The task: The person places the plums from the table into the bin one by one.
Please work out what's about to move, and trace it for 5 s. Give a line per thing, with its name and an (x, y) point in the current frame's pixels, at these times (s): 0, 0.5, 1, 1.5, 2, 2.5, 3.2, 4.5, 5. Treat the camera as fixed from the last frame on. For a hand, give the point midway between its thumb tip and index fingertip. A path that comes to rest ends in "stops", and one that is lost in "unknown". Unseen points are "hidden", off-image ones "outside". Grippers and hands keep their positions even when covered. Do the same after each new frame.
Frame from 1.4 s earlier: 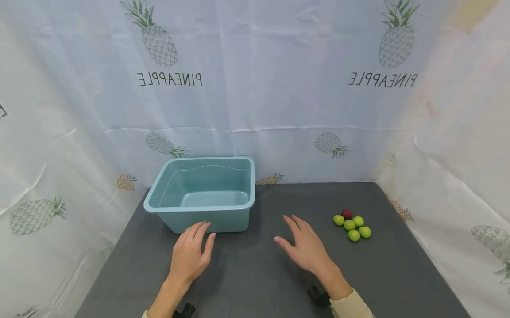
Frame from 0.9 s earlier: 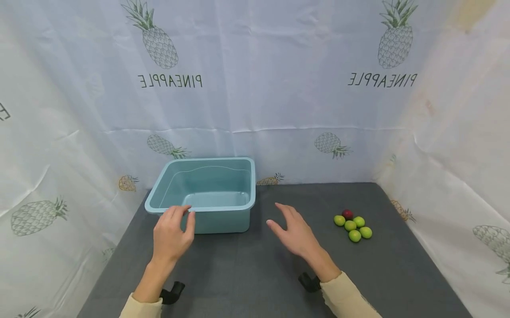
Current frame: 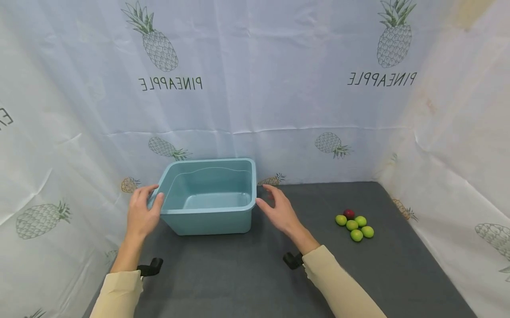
light blue plastic bin: (207, 196) (207, 196) (208, 197) (217, 200) (225, 202) (236, 204) (250, 206) (265, 216) (266, 217)
left hand: (155, 191) (151, 187) (156, 191) (165, 197) (174, 200) (185, 201) (200, 205) (213, 217) (215, 217)
right hand: (260, 193) (249, 188) (249, 190) (259, 193) (271, 196) (282, 199) (300, 203) (320, 216) (329, 219)

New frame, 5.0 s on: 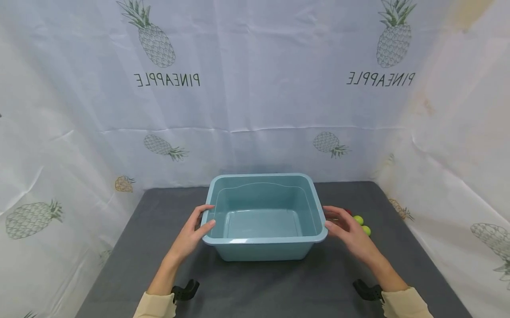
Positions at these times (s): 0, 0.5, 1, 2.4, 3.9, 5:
green plum: (367, 231) (367, 231) (367, 231) (366, 227) (335, 197) (287, 176)
right hand: (327, 219) (346, 222) (366, 219) (369, 228) (335, 197) (287, 177)

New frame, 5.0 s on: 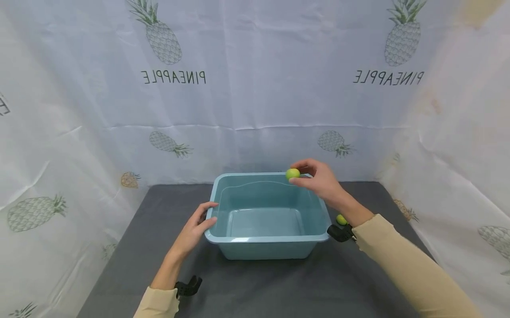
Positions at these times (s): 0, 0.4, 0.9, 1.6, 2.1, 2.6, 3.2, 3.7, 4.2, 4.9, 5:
green plum: (292, 175) (273, 179) (258, 183) (249, 191) (246, 197) (239, 226) stops
right hand: (292, 176) (272, 180) (256, 185) (247, 194) (245, 201) (245, 193) (261, 177) (287, 173) (314, 184) (342, 203) (344, 205)

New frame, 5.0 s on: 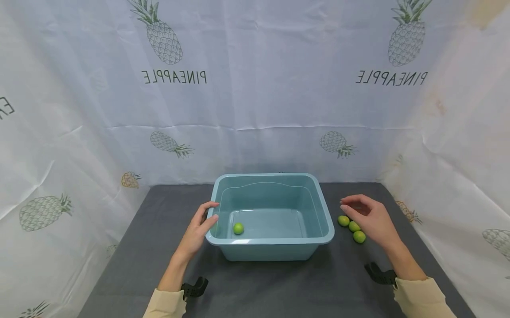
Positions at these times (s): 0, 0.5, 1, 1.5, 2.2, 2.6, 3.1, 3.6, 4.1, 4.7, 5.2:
green plum: (359, 237) (359, 237) (359, 237) (358, 235) (357, 231) (353, 224) (345, 213) (336, 204) (322, 199) (300, 186) (282, 182)
right hand: (345, 207) (355, 218) (363, 227) (362, 235) (359, 232) (355, 224) (346, 212) (338, 204) (323, 199) (300, 187) (280, 182)

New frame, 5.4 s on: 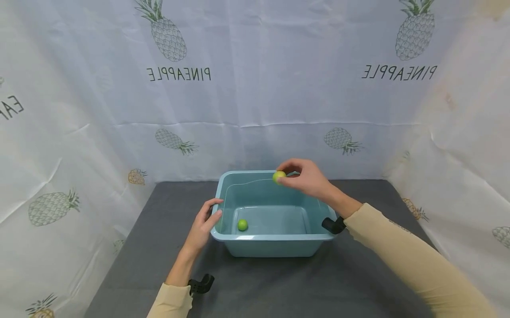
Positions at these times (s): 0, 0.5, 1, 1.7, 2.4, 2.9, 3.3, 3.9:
green plum: (279, 178) (265, 177) (255, 186) (251, 197) (242, 209) stops
right hand: (278, 177) (262, 177) (253, 186) (248, 196) (256, 179) (275, 170) (294, 171) (327, 184)

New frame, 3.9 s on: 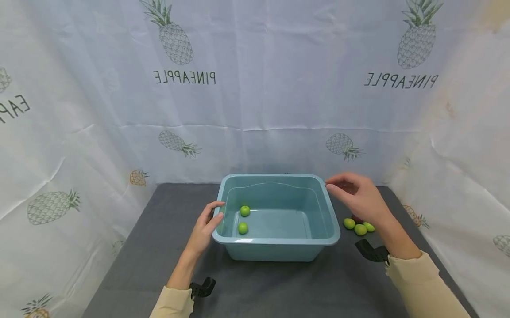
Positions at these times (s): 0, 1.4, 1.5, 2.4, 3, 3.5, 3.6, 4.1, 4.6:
green plum: (369, 226) (369, 226) (369, 226) (369, 226) (370, 223) (368, 217) (367, 216) (359, 207) (350, 203)
right hand: (329, 188) (368, 210) (369, 211) (373, 223) (373, 222) (370, 215) (369, 214) (362, 207) (350, 202)

